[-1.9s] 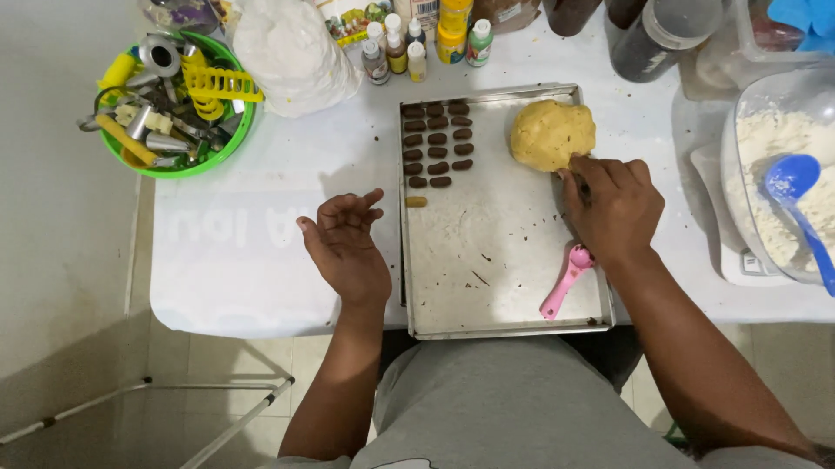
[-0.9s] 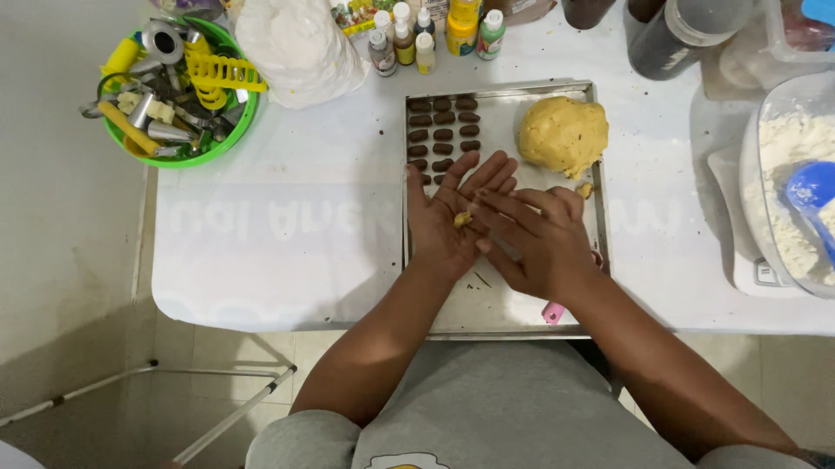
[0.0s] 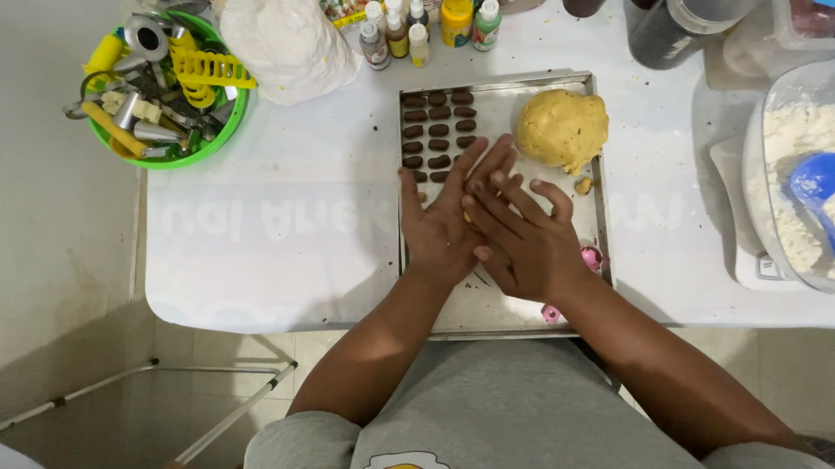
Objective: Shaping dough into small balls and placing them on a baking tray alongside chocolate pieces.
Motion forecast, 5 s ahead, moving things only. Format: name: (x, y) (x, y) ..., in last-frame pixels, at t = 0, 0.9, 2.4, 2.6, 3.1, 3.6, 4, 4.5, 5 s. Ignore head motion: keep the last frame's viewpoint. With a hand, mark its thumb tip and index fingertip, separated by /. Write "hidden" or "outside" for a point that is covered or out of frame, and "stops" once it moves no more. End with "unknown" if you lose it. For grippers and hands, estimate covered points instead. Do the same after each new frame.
left hand: (400, 172)/(480, 138) (372, 182)/(453, 133) (378, 179)/(461, 139) (381, 183)/(467, 141) (381, 180)/(461, 139) (386, 176)/(468, 137) (388, 175)/(464, 137) (379, 178)/(456, 132) (410, 167)/(487, 145)
right hand: (471, 248)/(463, 202) (461, 268)/(453, 214) (460, 288)/(441, 246) (457, 262)/(449, 213) (462, 277)/(448, 229) (453, 286)/(436, 242) (457, 276)/(439, 233) (470, 249)/(457, 216) (484, 231)/(470, 202)

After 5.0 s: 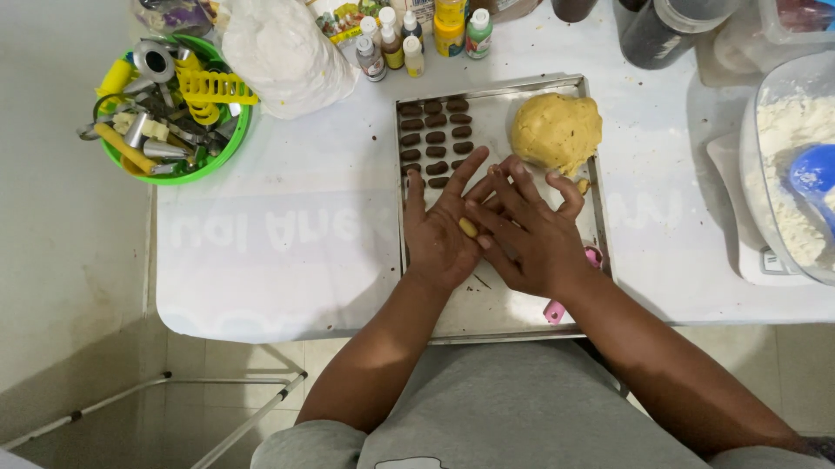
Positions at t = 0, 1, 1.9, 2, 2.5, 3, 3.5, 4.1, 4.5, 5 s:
small piece of yellow dough: (467, 227) (478, 238) (466, 229) (467, 231) (465, 230) (464, 229) (458, 226) (458, 222) (454, 222) (449, 222)
left hand: (407, 174)/(482, 149) (434, 170)/(512, 160) (418, 173)/(480, 163) (417, 173)/(479, 163) (415, 178)/(479, 169) (405, 180)/(475, 170) (387, 183)/(460, 156) (385, 187)/(455, 154) stops
right hand: (481, 233)/(466, 206) (472, 243)/(476, 227) (479, 241)/(470, 215) (480, 240)/(471, 214) (476, 238)/(466, 217) (479, 234)/(466, 214) (475, 244)/(461, 215) (474, 248)/(461, 214) (461, 281)/(441, 247) (462, 262)/(449, 220)

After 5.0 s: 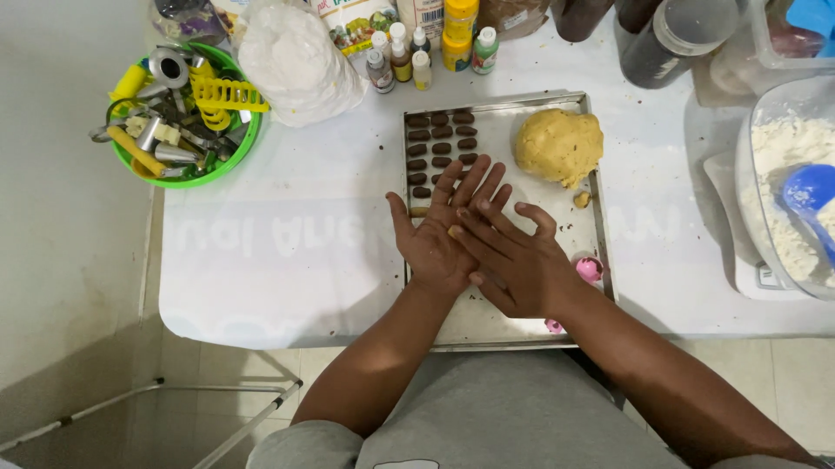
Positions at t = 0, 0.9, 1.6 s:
small piece of yellow dough: (454, 231) (452, 235) (477, 245)
left hand: (388, 198)/(457, 162) (386, 198)/(457, 161) (403, 210)/(485, 177)
right hand: (465, 270)/(454, 228) (468, 270)/(453, 234) (481, 246)/(483, 236)

